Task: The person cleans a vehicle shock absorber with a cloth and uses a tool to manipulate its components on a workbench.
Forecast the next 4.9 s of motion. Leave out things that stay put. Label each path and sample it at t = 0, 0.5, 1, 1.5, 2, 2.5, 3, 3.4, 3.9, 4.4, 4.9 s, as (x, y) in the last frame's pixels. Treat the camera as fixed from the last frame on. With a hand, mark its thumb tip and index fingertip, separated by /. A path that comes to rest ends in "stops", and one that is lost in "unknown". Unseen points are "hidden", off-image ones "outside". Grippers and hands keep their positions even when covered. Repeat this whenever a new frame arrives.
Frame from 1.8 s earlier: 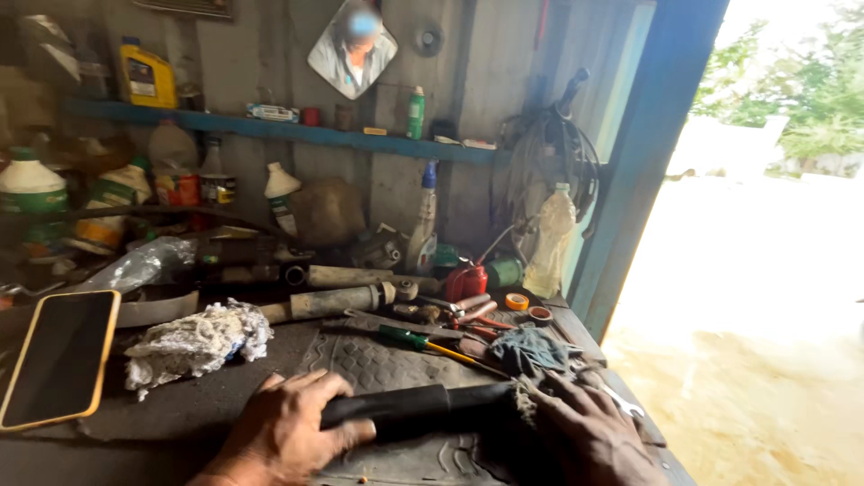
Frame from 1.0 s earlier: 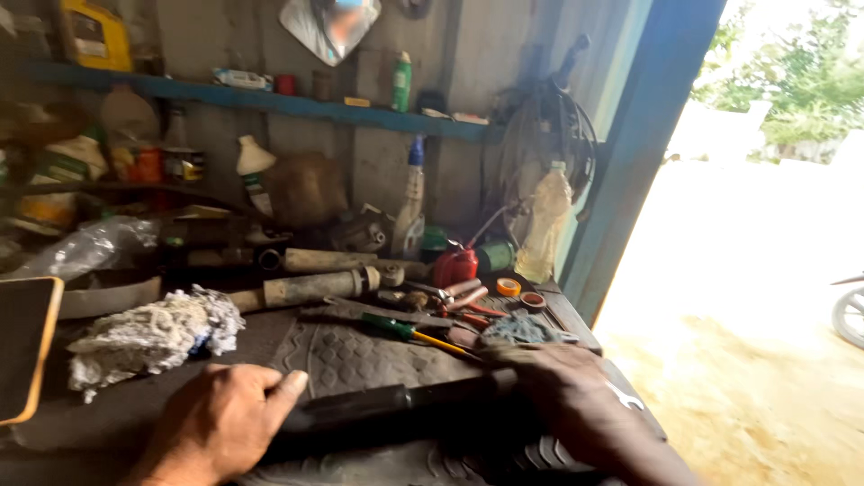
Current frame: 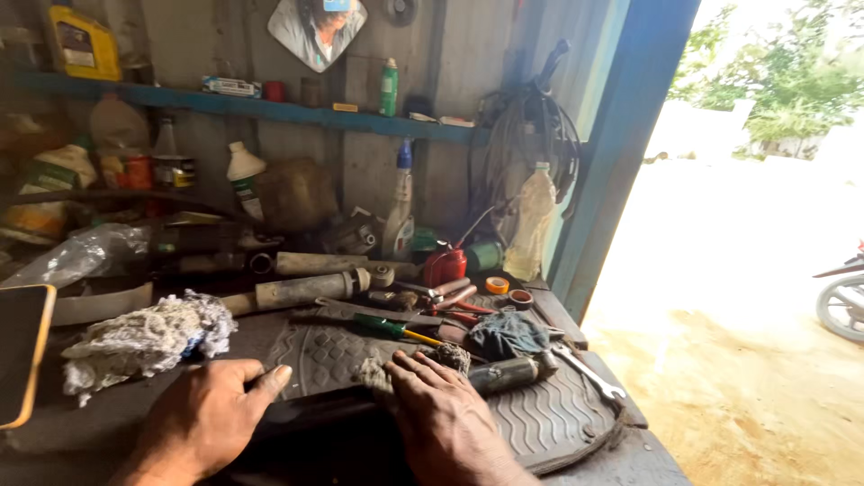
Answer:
black shock absorber: (354, 406) (367, 404) (360, 406) (367, 399) (372, 402) (371, 399) (363, 401) (346, 401) (370, 403) (352, 400) (373, 403)
dirty grey-brown cleaning rag: (398, 375) (503, 369) (578, 330) (391, 386) (452, 378) (495, 362) (487, 370) (492, 369) (245, 401) (490, 382) (578, 333)
left hand: (285, 373)/(251, 416) (332, 382)/(291, 387) (358, 416)/(319, 403) (343, 406)/(343, 374) (361, 396)/(345, 391) (360, 389)/(342, 383) (326, 376)/(314, 386) (234, 336)/(225, 361) (225, 344)/(215, 361) (220, 344)/(213, 357) (426, 422)/(411, 371)
right hand: (408, 399)/(389, 367) (511, 401)/(504, 365) (593, 330)/(586, 307) (415, 423)/(398, 383) (452, 403)/(421, 381) (510, 375)/(509, 380) (500, 384)/(478, 366) (517, 377)/(511, 358) (265, 442)/(258, 391) (512, 405)/(484, 352) (581, 338)/(571, 312)

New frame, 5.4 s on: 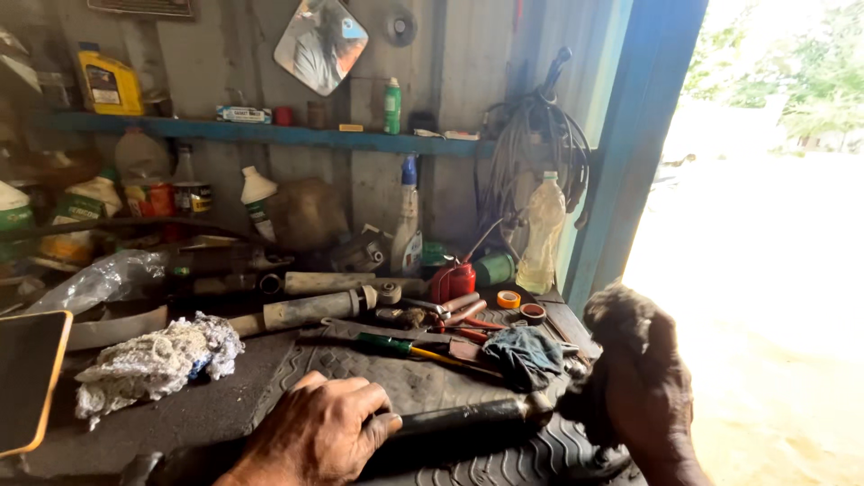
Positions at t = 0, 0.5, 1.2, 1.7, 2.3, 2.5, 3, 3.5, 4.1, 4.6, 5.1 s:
black shock absorber: (358, 435) (343, 441) (357, 435) (330, 450) (326, 453) (333, 448) (326, 449) (325, 442) (306, 447) (298, 447) (297, 448)
dirty grey-brown cleaning rag: (610, 344) (403, 400) (614, 390) (503, 405) (519, 400) (527, 401) (551, 412) (529, 395) (579, 400) (509, 406) (510, 400)
left hand: (396, 430)/(377, 420) (333, 446)/(337, 424) (373, 465)/(358, 421) (459, 444)/(438, 417) (477, 454)/(453, 416) (479, 448)/(444, 427) (475, 449)/(439, 424) (473, 443)/(443, 412) (455, 426)/(425, 412) (454, 443)/(432, 403) (456, 453)/(432, 411)
right hand: (610, 324)/(615, 307) (407, 425)/(372, 400) (643, 374)/(622, 347) (504, 405)/(505, 403) (519, 399)/(515, 392) (521, 417)/(512, 398) (561, 407)/(548, 402) (525, 437)/(507, 391) (596, 382)/(580, 364) (504, 439)/(494, 420) (523, 414)/(502, 391)

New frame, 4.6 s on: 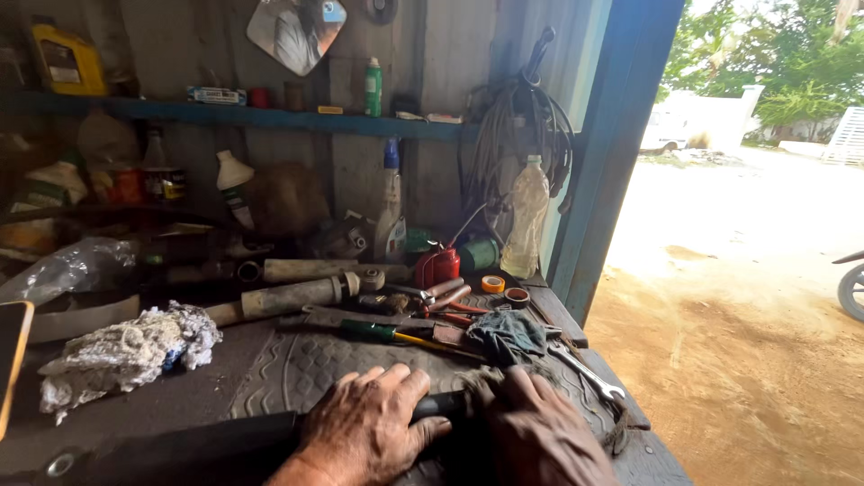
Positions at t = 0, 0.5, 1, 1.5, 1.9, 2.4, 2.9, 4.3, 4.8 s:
black shock absorber: (286, 432) (285, 434) (292, 428) (288, 433) (284, 435) (264, 436) (256, 441) stops
dirty grey-brown cleaning rag: (499, 389) (500, 383) (521, 388) (505, 372) (502, 385) (511, 397) (592, 391) (510, 396) (497, 386)
left hand: (446, 425)/(422, 387) (448, 435)/(423, 394) (450, 431)/(416, 403) (451, 440)/(421, 395) (444, 439)/(411, 410) (431, 432)/(394, 394) (422, 431)/(378, 425) (422, 435)/(392, 411) (424, 437)/(396, 405)
right hand: (494, 421)/(484, 403) (513, 396)/(493, 374) (521, 432)/(508, 390) (495, 423)/(486, 369) (501, 452)/(472, 403) (527, 444)/(514, 402) (619, 380)/(613, 344) (526, 431)/(507, 416) (520, 428)/(493, 397)

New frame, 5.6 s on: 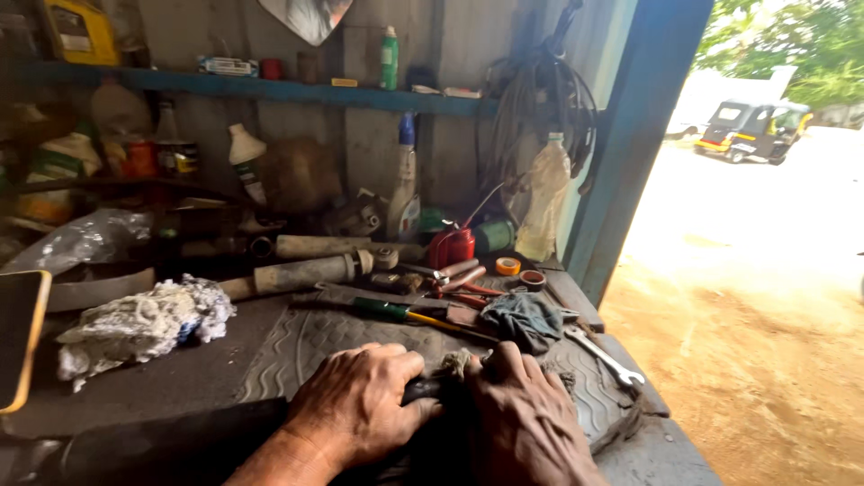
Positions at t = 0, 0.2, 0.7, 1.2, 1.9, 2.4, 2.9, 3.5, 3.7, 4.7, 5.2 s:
dirty grey-brown cleaning rag: (470, 371) (474, 372) (564, 374) (610, 365) (512, 367) (501, 344) (494, 386) (616, 369) (538, 344) (547, 362) (496, 382)
left hand: (436, 411)/(409, 383) (441, 412)/(407, 389) (437, 412)/(404, 373) (456, 422)/(413, 380) (447, 404)/(407, 390) (434, 409)/(412, 372) (441, 393)/(414, 374) (437, 420)/(398, 396) (445, 419)/(408, 396) (443, 406)/(411, 398) (442, 404)/(420, 386)
right hand: (475, 404)/(467, 369) (487, 428)/(475, 365) (597, 368)/(581, 351) (627, 361)/(613, 339) (521, 425)/(504, 389) (503, 371)/(485, 338) (491, 437)/(481, 415) (627, 356)/(616, 336) (551, 362)/(543, 335) (563, 378)/(559, 339) (485, 448)/(460, 401)

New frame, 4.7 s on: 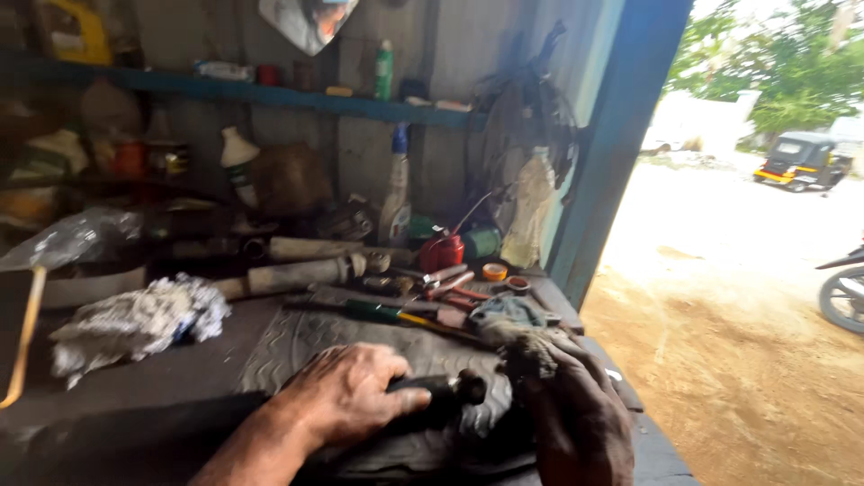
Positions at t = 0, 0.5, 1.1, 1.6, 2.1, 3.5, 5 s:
black shock absorber: (254, 416) (254, 420) (253, 424) (271, 427) (291, 418) (299, 397) (304, 385)
dirty grey-brown cleaning rag: (524, 362) (476, 382) (472, 399) (477, 380) (571, 369) (543, 352) (551, 350)
left hand: (425, 404)/(394, 397) (424, 402)/(403, 386) (427, 405)/(401, 381) (447, 434)/(413, 405) (452, 443)/(437, 399) (434, 387)/(442, 359) (200, 316)/(181, 320)
right hand: (539, 376)/(535, 340) (464, 446)/(441, 401) (491, 415)/(487, 394) (494, 397)/(495, 368) (608, 359)/(551, 328) (540, 350)/(532, 323) (589, 342)/(567, 324)

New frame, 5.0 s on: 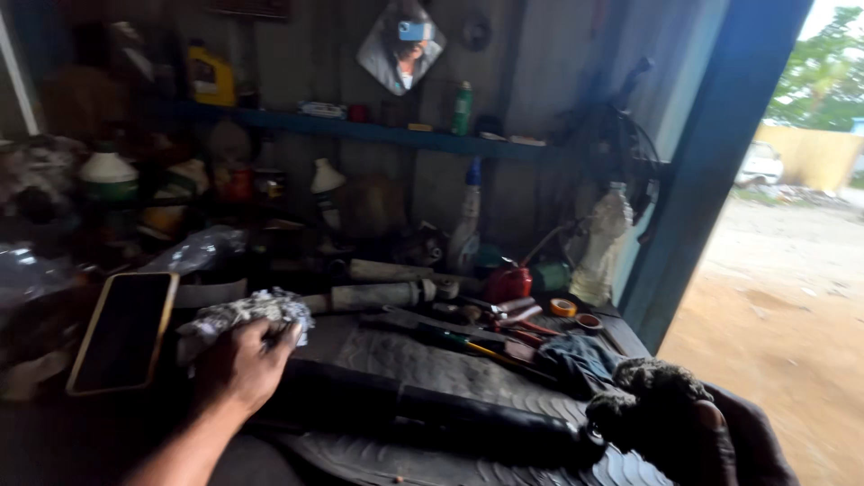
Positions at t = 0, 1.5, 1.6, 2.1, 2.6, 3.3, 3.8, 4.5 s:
black shock absorber: (385, 402) (401, 407) (404, 413) (380, 406) (387, 424) (381, 408) (387, 389) (401, 403)
dirty grey-brown cleaning rag: (645, 402) (295, 351) (275, 384) (507, 408) (258, 380) (547, 405) (548, 390) (418, 351)
left hand: (304, 326)/(286, 328) (266, 312)/(272, 320) (261, 315)/(262, 315) (254, 313)/(263, 319) (238, 310)/(249, 307) (259, 308)/(261, 301) (272, 300)/(280, 295) (300, 316)/(305, 323)
right hand: (692, 400)/(664, 376) (308, 392)/(293, 350) (264, 417)/(243, 382) (497, 418)/(487, 385) (233, 411)/(243, 394) (554, 427)/(539, 405) (539, 410)/(542, 381) (410, 372)/(400, 348)

